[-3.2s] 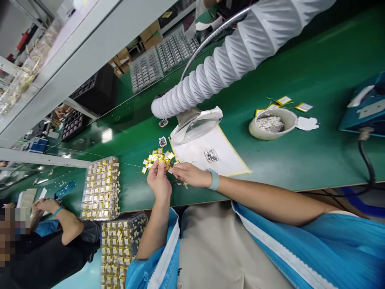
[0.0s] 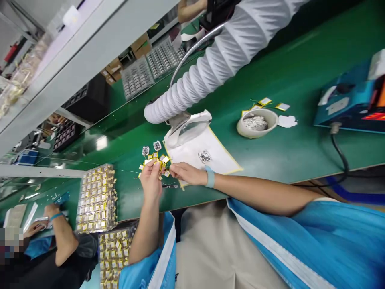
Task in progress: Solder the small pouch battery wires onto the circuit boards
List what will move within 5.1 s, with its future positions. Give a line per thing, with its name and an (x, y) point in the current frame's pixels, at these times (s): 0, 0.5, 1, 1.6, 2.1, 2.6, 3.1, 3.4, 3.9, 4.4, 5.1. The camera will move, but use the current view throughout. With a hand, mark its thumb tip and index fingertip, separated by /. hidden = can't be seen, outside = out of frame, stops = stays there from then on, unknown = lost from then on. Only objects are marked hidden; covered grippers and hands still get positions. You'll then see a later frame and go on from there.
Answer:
circuit board in clear housing: hidden hidden (167, 123) (148, 142) (136, 153) (136, 158) stops
bunch of yellow-edged pouch batteries: (161, 164) (152, 158) (160, 163) hidden hidden hidden hidden hidden hidden hidden hidden
left hand: (157, 162)/(155, 160) (147, 152)/(148, 152) (152, 156)/(154, 157) (161, 136)/(160, 131) (139, 153)/(137, 152) (87, 194)/(85, 197) (86, 190)/(85, 193) (95, 178)/(93, 180) (88, 178)/(87, 181) (148, 172)/(146, 168) (151, 162)/(151, 160)
right hand: (168, 166)/(174, 176) (167, 166)/(173, 177) (166, 170)/(173, 178) (170, 168)/(180, 173) (168, 166)/(183, 175) (166, 170)/(181, 177) (160, 167)/(173, 173) (161, 166)/(175, 172) (157, 174)/(162, 180) (158, 173)/(167, 185) (159, 169)/(167, 179)

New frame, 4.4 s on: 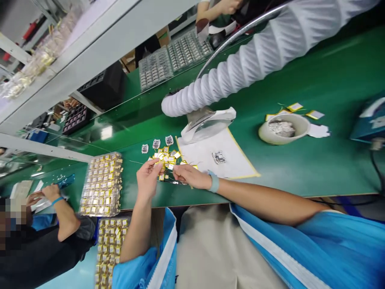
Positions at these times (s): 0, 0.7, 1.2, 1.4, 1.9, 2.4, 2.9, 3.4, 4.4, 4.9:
left hand: (161, 163)/(157, 160) (164, 154)/(162, 152) (106, 154)/(103, 156) (103, 152)/(99, 153) (104, 153)/(102, 154) (101, 150)/(100, 151) (160, 167)/(156, 163) (163, 157)/(161, 156) (104, 154)/(102, 155) (103, 156)/(101, 157)
right hand: (171, 166)/(177, 179) (172, 162)/(178, 174) (172, 166)/(184, 174) (172, 165)/(183, 172) (172, 166)/(182, 173) (171, 164)/(176, 173) (173, 165)/(176, 177) (174, 163)/(176, 176) (171, 167)/(180, 178) (171, 168)/(179, 177)

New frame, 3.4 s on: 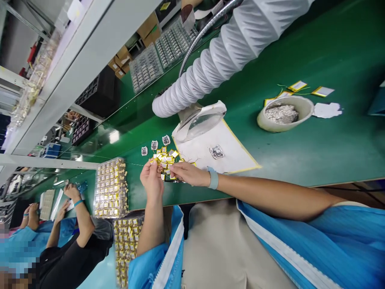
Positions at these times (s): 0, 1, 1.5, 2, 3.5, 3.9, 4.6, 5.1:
bunch of yellow-edged pouch batteries: hidden hidden hidden hidden (152, 166) (164, 168) (162, 167) hidden
left hand: (157, 160)/(158, 159) (107, 162)/(106, 163) (107, 164)/(106, 165) (113, 163)/(112, 164) (151, 164)/(150, 161) (163, 168)/(160, 164) (162, 166)/(159, 164) (135, 167)/(132, 167)

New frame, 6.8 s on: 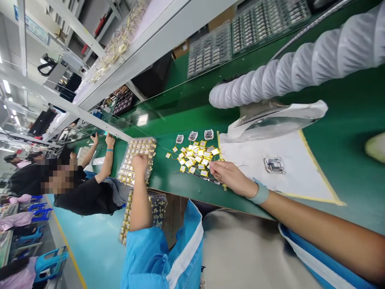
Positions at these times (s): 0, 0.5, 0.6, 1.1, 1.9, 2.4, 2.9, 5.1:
bunch of yellow-edged pouch batteries: hidden hidden hidden (165, 151) (185, 155) hidden hidden hidden
left hand: (149, 151)/(148, 153) (146, 155)/(143, 157) (146, 154)/(143, 156) (164, 147)/(161, 146) (186, 153)/(183, 152) (115, 169)/(115, 171) (117, 169)/(116, 170) unknown
right hand: (207, 161)/(212, 173) (206, 162)/(210, 174) (207, 161)/(211, 174) (206, 161)/(208, 173) (204, 167)/(212, 177) (201, 166)/(208, 177) (205, 165)/(210, 175) (214, 150)/(216, 164)

